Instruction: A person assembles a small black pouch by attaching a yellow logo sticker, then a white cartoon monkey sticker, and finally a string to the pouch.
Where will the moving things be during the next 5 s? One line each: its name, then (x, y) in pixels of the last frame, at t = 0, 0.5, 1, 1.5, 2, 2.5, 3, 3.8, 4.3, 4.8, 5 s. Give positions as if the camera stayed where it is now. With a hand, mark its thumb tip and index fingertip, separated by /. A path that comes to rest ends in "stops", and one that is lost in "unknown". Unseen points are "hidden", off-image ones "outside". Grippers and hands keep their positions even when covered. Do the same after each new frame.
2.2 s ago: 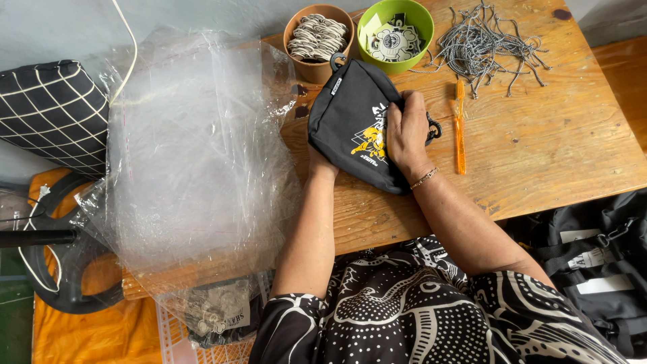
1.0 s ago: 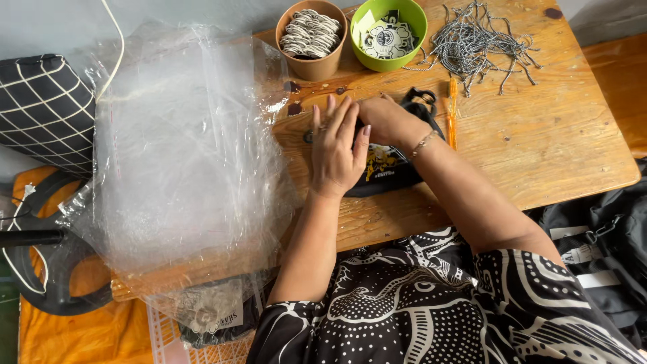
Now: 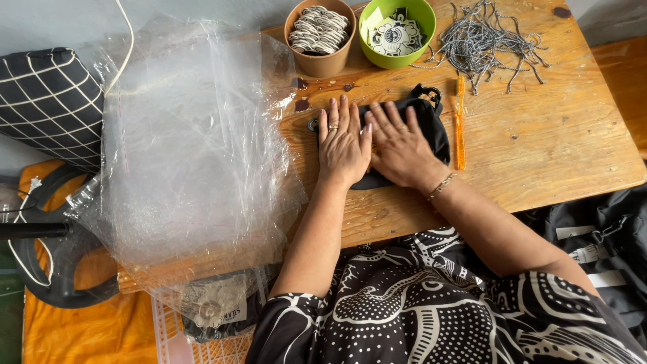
black pouch with yellow and white print: (382, 142) (380, 138) (379, 138) (383, 138) (397, 147) (380, 100) (369, 113) (379, 121) (374, 119) (368, 119) (369, 120)
left hand: (370, 127)/(353, 104) (364, 130)/(350, 101) (366, 131)/(352, 101) (366, 130)/(349, 114) (364, 148)/(340, 107) (338, 133)/(352, 121) (370, 156)/(353, 134) (372, 156)/(364, 131) (383, 163)/(357, 126) (377, 143)/(363, 147) (377, 143)/(363, 146)
right hand: (363, 155)/(368, 115) (368, 164)/(373, 127) (364, 164)/(374, 126) (412, 110)/(430, 82) (423, 116)/(425, 99) (448, 100)/(436, 78) (396, 151)/(396, 111) (347, 136)/(352, 106) (379, 141)/(383, 101) (385, 156)/(382, 128) (395, 149)/(385, 112)

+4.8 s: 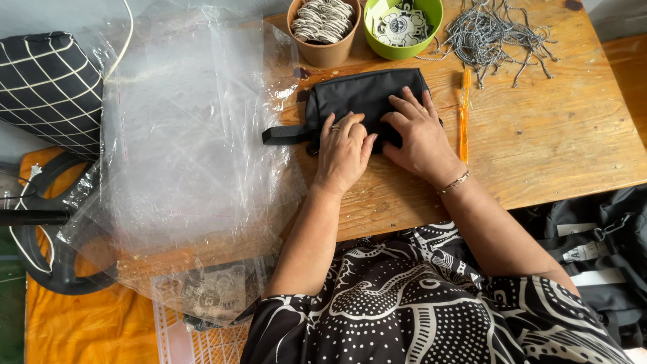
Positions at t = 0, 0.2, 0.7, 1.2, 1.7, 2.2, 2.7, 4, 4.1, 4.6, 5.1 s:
left hand: (378, 136)/(364, 139) (378, 136)/(364, 139) (381, 138)/(367, 139) (380, 147)/(378, 130) (402, 124)/(380, 99) (394, 128)/(371, 99) (388, 144)/(369, 106) (375, 139)/(340, 98) (374, 137)/(344, 96) (383, 146)/(343, 99) (391, 146)/(341, 98)
right hand: (386, 149)/(384, 120) (396, 142)/(387, 104) (408, 143)/(393, 114) (395, 124)/(392, 122) (375, 148)/(369, 118) (381, 164)/(369, 120) (356, 114)/(369, 97) (360, 111)/(395, 85) (342, 117)/(358, 86) (365, 107)/(406, 79) (365, 105)/(407, 78)

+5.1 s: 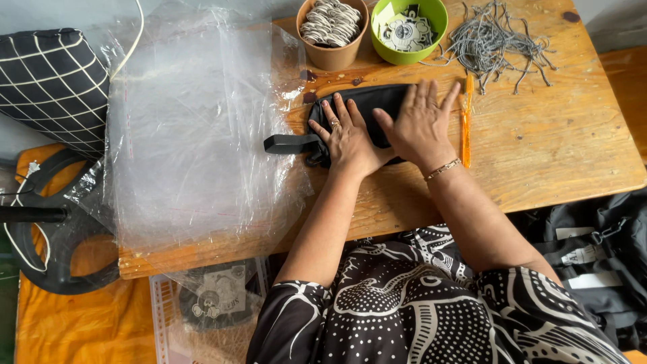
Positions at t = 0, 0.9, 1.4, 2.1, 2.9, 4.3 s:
left hand: (396, 150)/(348, 102) (381, 123)/(372, 110) (379, 116)/(338, 104) (397, 111)/(353, 100) (391, 108)/(346, 96) (406, 124)/(388, 101)
right hand: (371, 109)/(412, 85) (375, 121)/(398, 87) (373, 121)/(396, 87) (374, 125)/(396, 87) (373, 125)/(397, 88) (382, 127)/(396, 88)

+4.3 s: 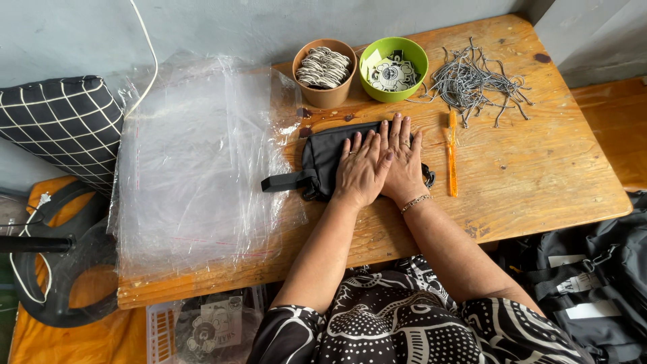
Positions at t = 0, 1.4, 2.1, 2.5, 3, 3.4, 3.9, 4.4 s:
black pouch with yellow and white print: (362, 160) (362, 160) (363, 161) (364, 160) (363, 156) (358, 144) (382, 150) (371, 166)
left hand: (394, 155)/(378, 135) (391, 151)/(360, 138) (378, 148)/(345, 135) (378, 176)/(349, 150) (358, 193)/(356, 168) (368, 179)/(354, 160) (352, 141)/(346, 119) (351, 135)/(333, 114)
right hand: (373, 158)/(385, 123) (370, 156)/(384, 123) (364, 158)/(385, 124) (362, 156)/(387, 122) (381, 203)/(379, 160) (388, 164)/(387, 155) (408, 119)/(424, 106) (380, 129)/(389, 114)

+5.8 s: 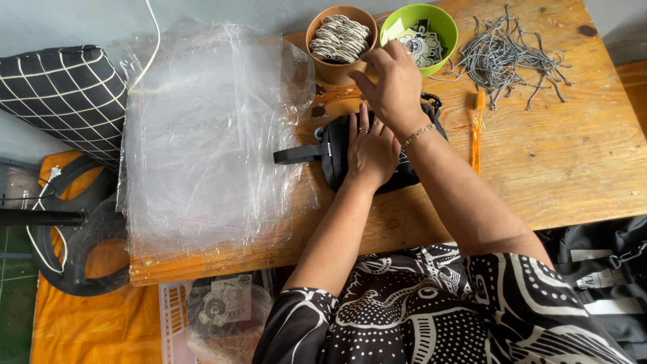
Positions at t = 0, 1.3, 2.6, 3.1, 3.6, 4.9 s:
cartoon monkey tag: hidden (388, 85) (398, 145) (398, 146) (398, 147) (405, 144)
gray string: hidden hidden hidden hidden (455, 68) (447, 99)
left hand: (395, 136)/(393, 114) (372, 119)/(376, 107) (395, 132)/(389, 117) (395, 133)/(389, 120) (395, 134)/(388, 122) (401, 130)/(400, 118)
right hand: (351, 74)/(365, 61) (410, 65)/(416, 74) (423, 109)/(423, 102) (425, 92)/(426, 90) (437, 97)/(434, 102) (411, 129)/(411, 120)

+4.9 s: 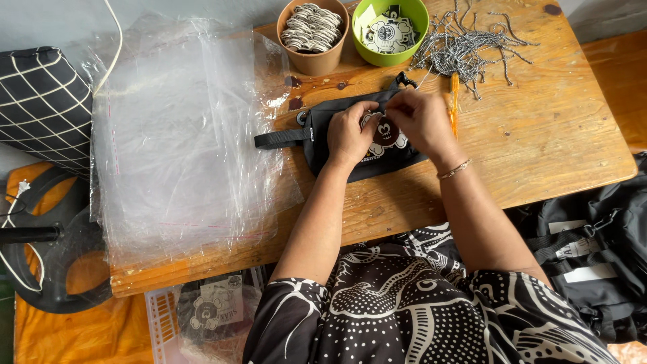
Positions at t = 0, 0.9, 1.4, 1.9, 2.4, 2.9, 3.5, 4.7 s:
cartoon monkey tag: (384, 131) (374, 127) (371, 126) (373, 123) (376, 124) (376, 123) stops
gray string: (422, 83) (413, 92) stops
left hand: (379, 117)/(377, 106) (370, 114)/(370, 104) (368, 116)/(364, 103) (371, 116)/(370, 104) (369, 119)/(370, 104) (367, 117)/(371, 103) (366, 116)/(367, 101) (370, 120)/(373, 105)
right hand: (388, 116)/(387, 107) (385, 107)/(380, 101) (377, 110)/(380, 108) (378, 112)/(376, 107) (377, 111)/(378, 103) (376, 112)/(377, 103) (380, 105)/(380, 106) (378, 111)/(379, 115)

